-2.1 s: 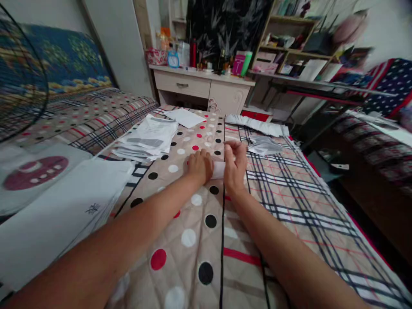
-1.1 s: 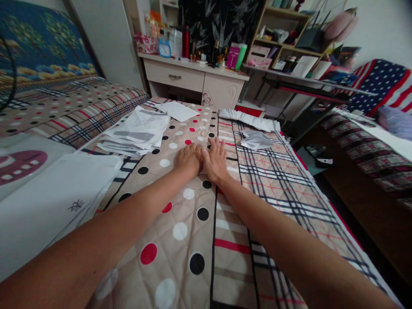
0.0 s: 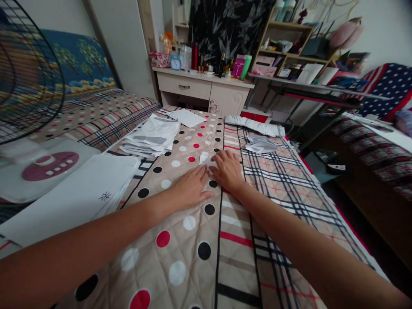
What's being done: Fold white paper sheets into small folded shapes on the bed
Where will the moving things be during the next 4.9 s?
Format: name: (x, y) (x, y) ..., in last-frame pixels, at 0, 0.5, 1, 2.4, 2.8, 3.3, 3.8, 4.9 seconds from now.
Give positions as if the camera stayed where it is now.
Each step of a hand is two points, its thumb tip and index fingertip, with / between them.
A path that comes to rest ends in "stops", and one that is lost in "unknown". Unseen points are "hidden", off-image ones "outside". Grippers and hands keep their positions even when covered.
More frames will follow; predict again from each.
small folded white paper: (207, 160) (210, 164) stops
left hand: (214, 193)/(209, 173) (213, 193)/(212, 174) (213, 193)/(211, 174) (212, 193)/(211, 173) (215, 190)/(212, 181) (204, 188)/(203, 177) (197, 185)/(200, 177) (199, 173)/(196, 173)
right hand: (210, 166)/(211, 161) (216, 175)/(216, 173) (226, 178)/(228, 176) (218, 176)/(222, 175) (214, 176)/(221, 174) (216, 176)/(222, 175) (215, 175)/(221, 174) (218, 174)/(221, 169)

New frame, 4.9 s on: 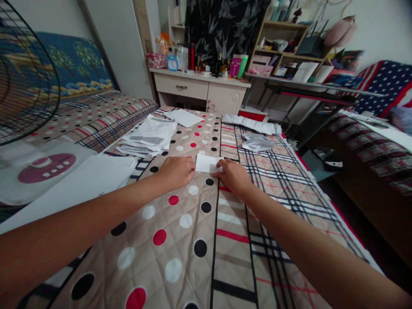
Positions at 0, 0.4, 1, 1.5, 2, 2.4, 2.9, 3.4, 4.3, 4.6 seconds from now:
small folded white paper: (209, 164) (211, 157) (213, 164) (213, 159) (219, 154) (216, 151) (213, 146) (213, 147) (208, 168) (212, 163)
left hand: (195, 173)/(193, 172) (206, 155)/(208, 156) (210, 152)/(211, 155) (203, 148)/(205, 150) (197, 144)/(195, 147) (216, 151)/(211, 155) (215, 151)/(210, 153) (200, 137)/(197, 151) (212, 150)/(213, 154) (209, 150)/(211, 153)
right hand: (215, 173)/(218, 168) (218, 157)/(216, 160) (220, 153)/(219, 157) (227, 149)/(228, 155) (236, 147)/(237, 152) (232, 146)/(230, 148) (221, 147)/(223, 151) (221, 149)/(225, 154) (215, 153)/(218, 159) (221, 150)/(222, 156)

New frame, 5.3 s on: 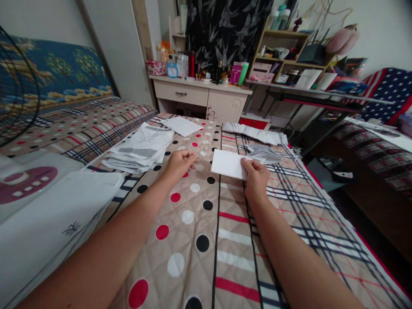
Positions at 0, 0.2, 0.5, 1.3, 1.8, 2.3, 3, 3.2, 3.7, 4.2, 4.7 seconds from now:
small folded white paper: (229, 165) (216, 170) (208, 169) (207, 174) (214, 165) (213, 171) (214, 173) (217, 172) (207, 196) stops
left hand: (199, 156)/(198, 159) (211, 158)/(205, 153) (204, 160)/(203, 158) (203, 155)/(204, 159) (208, 170)/(205, 152) (204, 171)/(205, 154) (200, 191)/(214, 182) (204, 182)/(215, 184) (209, 226)/(210, 227) (211, 229)/(218, 221) (210, 228)/(217, 221)
right hand: (242, 159)/(243, 167) (231, 159)/(229, 168) (231, 159)/(225, 164) (219, 172)/(218, 164) (226, 166)/(226, 167) (227, 167)/(231, 160) (226, 180)/(226, 175) (228, 174)/(227, 172) (232, 176)/(231, 174) (224, 203)/(228, 203) (226, 207)/(227, 206)

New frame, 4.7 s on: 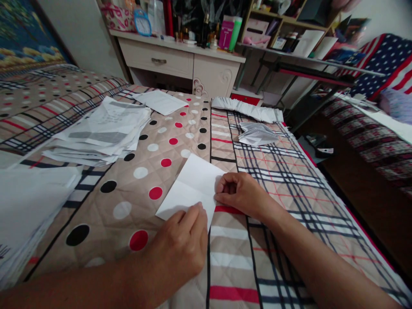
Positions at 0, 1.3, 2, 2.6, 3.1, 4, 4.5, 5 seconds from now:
small folded white paper: (192, 189) (199, 184) (200, 180) (200, 181) (200, 180) (202, 180) stops
left hand: (200, 228)/(208, 216) (196, 212)/(191, 220) (189, 195)/(179, 206) (187, 194)/(178, 205) (190, 193)/(179, 204) (189, 193)/(188, 196) (203, 196)/(197, 195) (202, 191)/(197, 190)

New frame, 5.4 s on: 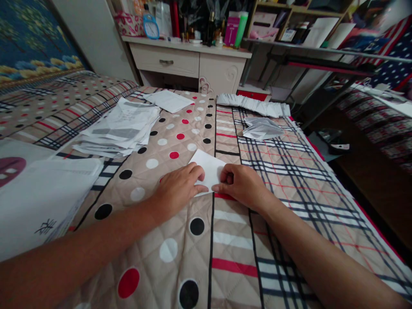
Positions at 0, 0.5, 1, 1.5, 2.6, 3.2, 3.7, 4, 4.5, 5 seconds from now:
small folded white paper: (207, 171) (199, 176) (199, 176) (200, 176) (209, 199) (201, 193) (200, 191) stops
left hand: (205, 186)/(200, 181) (174, 191)/(180, 182) (179, 210)/(185, 211) (176, 209)/(190, 203) (194, 213)/(200, 213) (192, 233)/(197, 225) (193, 230)/(199, 222) (189, 230)/(198, 226) (189, 229)/(204, 213) (191, 230)/(205, 214)
right hand: (215, 188)/(223, 184) (216, 187)/(224, 183) (216, 187)/(225, 184) (219, 169)/(227, 159) (232, 221)/(220, 218) (214, 204)/(219, 208) (213, 196)/(220, 199) stops

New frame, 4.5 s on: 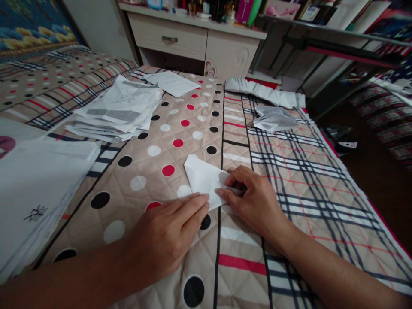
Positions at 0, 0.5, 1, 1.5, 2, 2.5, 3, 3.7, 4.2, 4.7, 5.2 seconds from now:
left hand: (194, 222)/(211, 206) (196, 224)/(211, 208) (196, 225)/(212, 207) (189, 205)/(206, 196) (190, 211)/(204, 211) (201, 222)/(212, 210) (201, 222)/(209, 212) (198, 221)/(212, 207) (190, 245)/(210, 222) (195, 214)/(199, 184) (201, 248)/(206, 213)
right hand: (221, 189)/(227, 190) (219, 188)/(227, 190) (217, 185)/(223, 181) (219, 185)/(222, 182) (218, 184)/(223, 183) (218, 183)/(223, 182) (209, 223)/(205, 193) (198, 276)/(220, 195) (189, 272)/(206, 199) (187, 268)/(205, 200) (187, 265)/(204, 198)

